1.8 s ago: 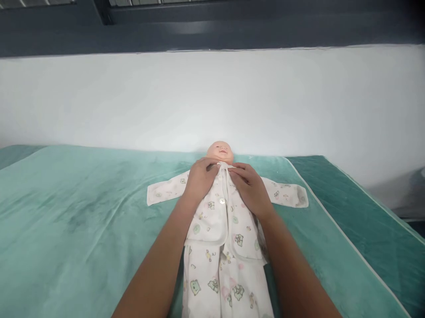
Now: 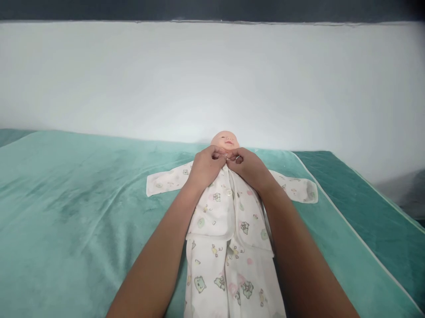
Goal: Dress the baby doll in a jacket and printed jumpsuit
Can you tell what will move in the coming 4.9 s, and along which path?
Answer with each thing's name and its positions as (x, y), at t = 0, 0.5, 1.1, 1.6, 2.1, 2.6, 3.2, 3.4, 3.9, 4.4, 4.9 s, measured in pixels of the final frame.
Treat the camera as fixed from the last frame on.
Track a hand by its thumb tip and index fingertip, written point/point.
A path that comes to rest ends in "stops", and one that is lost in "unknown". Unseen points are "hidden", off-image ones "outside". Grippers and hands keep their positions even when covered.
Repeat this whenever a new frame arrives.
white printed baby jacket: (230, 195) (230, 195) (229, 196) (230, 198) (230, 198) (231, 197) (230, 200) (230, 199) (232, 200) (232, 206) (231, 206)
left hand: (225, 159)/(227, 157) (223, 159)/(228, 157) (222, 163)/(230, 158) (224, 170)/(229, 173) (230, 170)/(226, 175) (232, 169)/(227, 177) (233, 171)/(229, 184) (231, 173)/(229, 182) (233, 190)/(232, 197) (237, 199)/(232, 204) (243, 199)/(233, 198)
right hand: (227, 162)/(227, 161) (237, 162)/(231, 159) (232, 179)/(225, 168) (244, 188)/(238, 175) (234, 177)/(237, 181) (237, 173)/(235, 175) (231, 181)/(232, 174) (232, 184)/(232, 174) (242, 210)/(254, 215) (238, 193)/(247, 209) (237, 187)/(244, 208)

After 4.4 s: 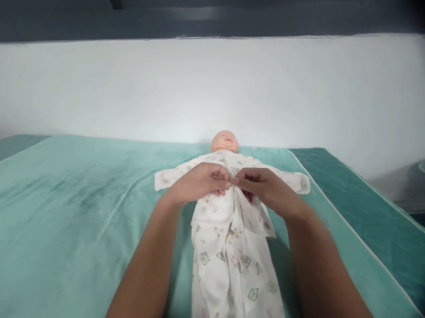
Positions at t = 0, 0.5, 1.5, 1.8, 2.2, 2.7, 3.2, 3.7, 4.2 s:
white printed baby jacket: (230, 192) (229, 192) (230, 193) (230, 192) (230, 191) (229, 189) (226, 187) stops
left hand: (234, 184)/(229, 189) (238, 183)/(230, 185) (235, 188)/(228, 182) (232, 199)/(229, 194) (230, 192)/(224, 200) (201, 154)/(203, 154) (204, 161)/(206, 156) (169, 186)/(161, 174) (158, 183)/(153, 176)
right hand: (234, 180)/(243, 193) (233, 175)/(240, 193) (235, 173)/(235, 183) (234, 176)/(237, 187) (235, 178)/(238, 186) (252, 162)/(249, 167) (236, 165)/(230, 155) (290, 185)/(288, 175) (304, 184)/(306, 179)

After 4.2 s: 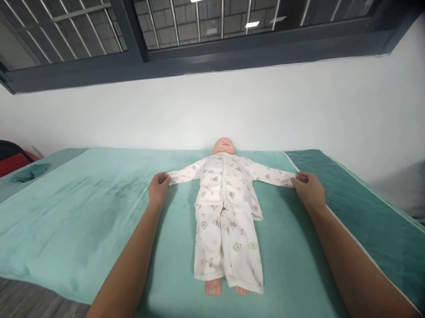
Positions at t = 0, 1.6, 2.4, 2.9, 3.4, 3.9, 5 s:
white printed baby pants: (226, 246) (226, 246) (226, 246) (226, 246) (226, 246) (226, 236) (225, 235)
left hand: (170, 178)/(167, 173) (166, 173)/(163, 165) (166, 179)/(167, 173) (164, 179)/(170, 172) (189, 242)/(199, 237) (200, 278)/(205, 282) (224, 287)/(234, 288)

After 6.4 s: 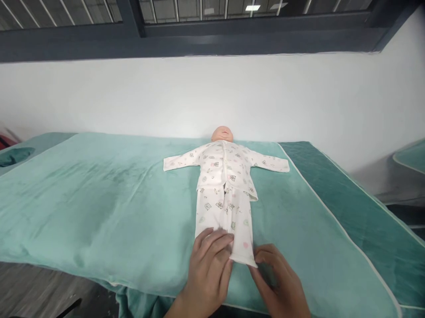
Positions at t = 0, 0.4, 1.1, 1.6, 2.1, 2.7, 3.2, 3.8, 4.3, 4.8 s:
white printed baby pants: (224, 219) (228, 214) (232, 222) (224, 224) stops
left hand: (224, 258)/(235, 255) (226, 236)/(235, 227) (228, 208)/(233, 199) (216, 189)/(217, 182) (215, 190)/(222, 188) (198, 179)/(203, 185) (185, 169)/(183, 166) (175, 169)/(170, 167) stops
right hand: (253, 263)/(255, 266) (252, 264)/(252, 265) (250, 266)/(249, 272) (250, 227)/(249, 224) (228, 182)/(227, 185) (238, 179)/(239, 187) (270, 164)/(269, 165) (281, 171)/(282, 168) (278, 170)/(281, 168) (273, 169)/(280, 164)

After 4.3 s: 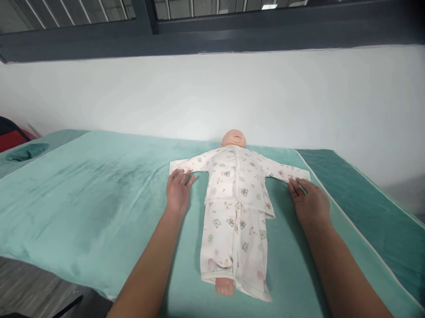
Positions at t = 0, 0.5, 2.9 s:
left hand: (184, 173)/(179, 171) (185, 174)/(180, 171) (134, 204)/(138, 192)

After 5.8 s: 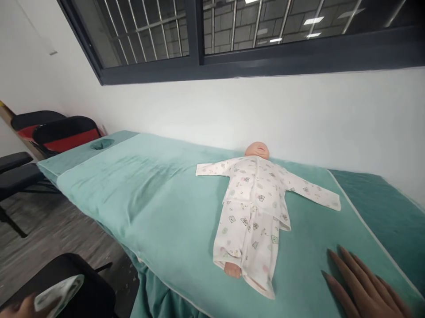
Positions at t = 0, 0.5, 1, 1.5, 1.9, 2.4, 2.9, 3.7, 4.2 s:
white jumpsuit with teal print: hidden hidden (230, 193) (340, 211) (357, 241) (378, 277) stops
right hand: (335, 287)/(328, 255) (327, 276)/(332, 247) unknown

